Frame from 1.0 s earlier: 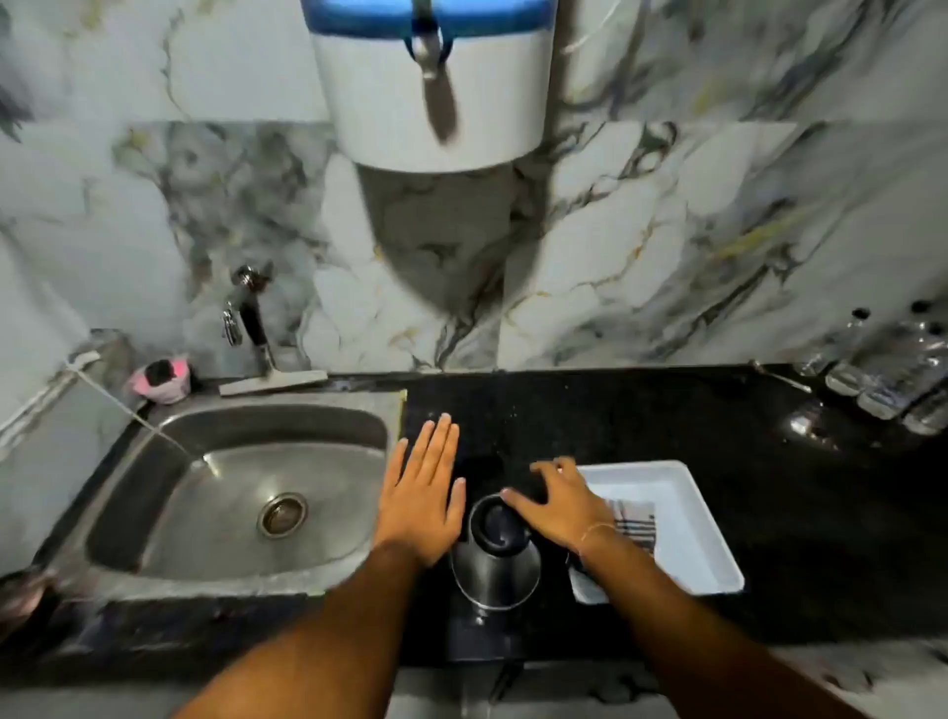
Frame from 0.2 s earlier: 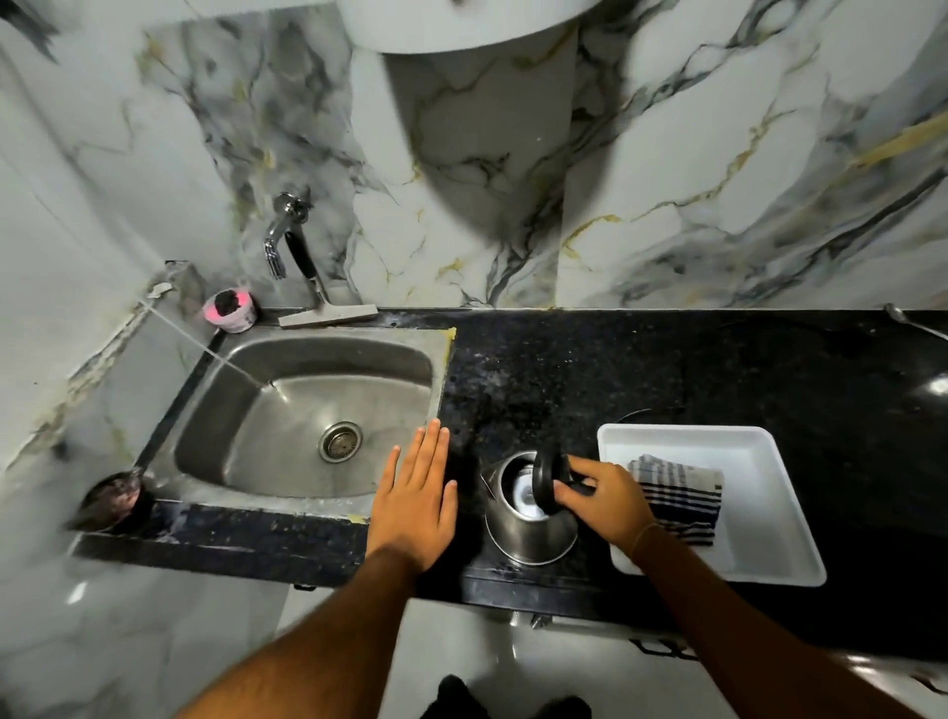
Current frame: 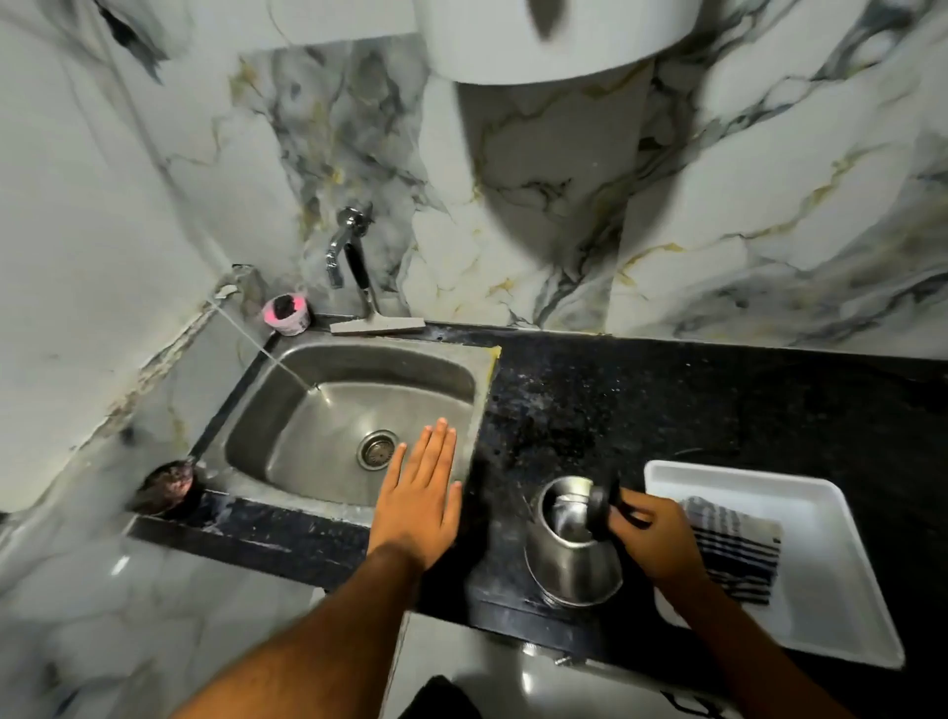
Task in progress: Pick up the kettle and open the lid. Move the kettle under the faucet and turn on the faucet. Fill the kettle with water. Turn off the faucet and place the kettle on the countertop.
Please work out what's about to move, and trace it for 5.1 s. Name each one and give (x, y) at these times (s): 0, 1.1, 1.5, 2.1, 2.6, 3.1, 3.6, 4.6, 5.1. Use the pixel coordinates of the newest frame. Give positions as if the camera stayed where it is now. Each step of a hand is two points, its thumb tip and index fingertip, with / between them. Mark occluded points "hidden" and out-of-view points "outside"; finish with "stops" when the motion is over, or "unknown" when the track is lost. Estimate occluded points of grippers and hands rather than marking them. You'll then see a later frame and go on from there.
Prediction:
steel kettle with black hinged lid: (572, 544) (319, 335) (300, 316) (314, 319) (300, 304) (313, 316) (304, 309) (305, 313) (353, 336)
chrome faucet handle: (333, 270) (313, 264) (306, 263) (317, 274) (322, 274) (317, 268) (318, 272) (330, 283) (313, 268)
left hand: (455, 483)/(446, 430) (333, 273)/(324, 289) (316, 275)/(310, 283) (313, 283)/(322, 280) (313, 282)/(327, 274) (314, 275)/(317, 271) (315, 271)/(319, 276) (324, 269)/(314, 279) (340, 341)/(341, 327)
right hand: (597, 514)/(596, 507) (358, 327)/(344, 319) (334, 303)/(326, 301) (340, 304)/(340, 298) (333, 292)/(327, 283) (339, 299)/(345, 295) (334, 291)/(336, 286) (337, 299)/(333, 293) (410, 322)/(401, 333)

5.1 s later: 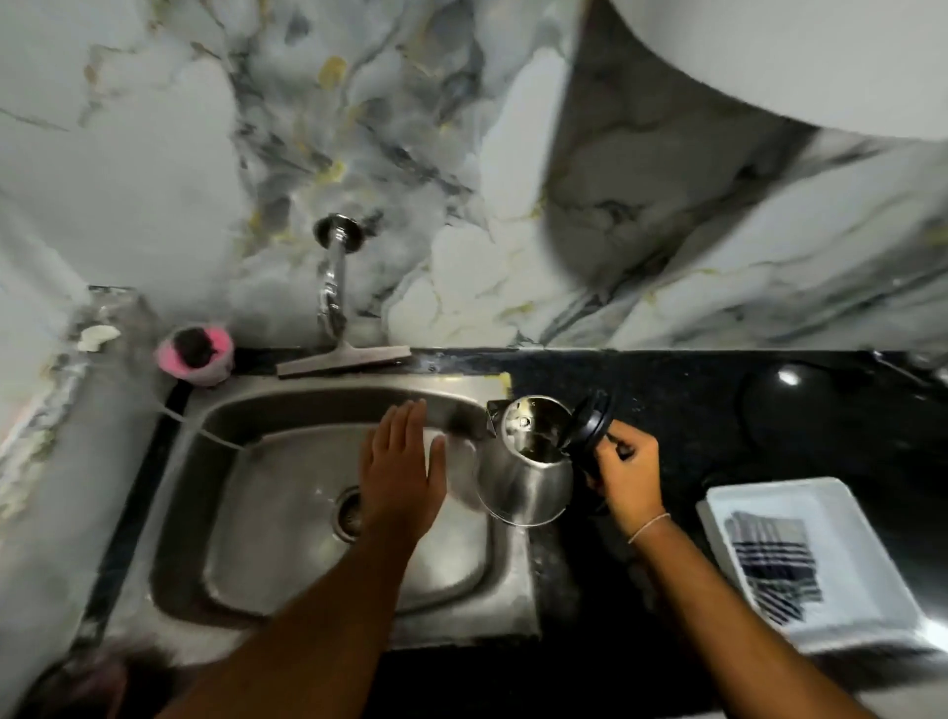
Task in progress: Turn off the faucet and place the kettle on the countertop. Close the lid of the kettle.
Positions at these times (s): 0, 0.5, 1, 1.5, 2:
steel kettle with black hinged lid: (527, 463) (791, 616) (821, 662) (802, 671) (778, 664)
left hand: (438, 439)/(418, 410) (597, 584)/(579, 520) (654, 650)/(625, 570) (627, 631)/(603, 555) (652, 615)/(629, 541)
right hand: (587, 431)/(578, 446) (847, 584)/(848, 605) (855, 629)/(856, 623) (847, 629)/(830, 608) (794, 655)/(794, 609)

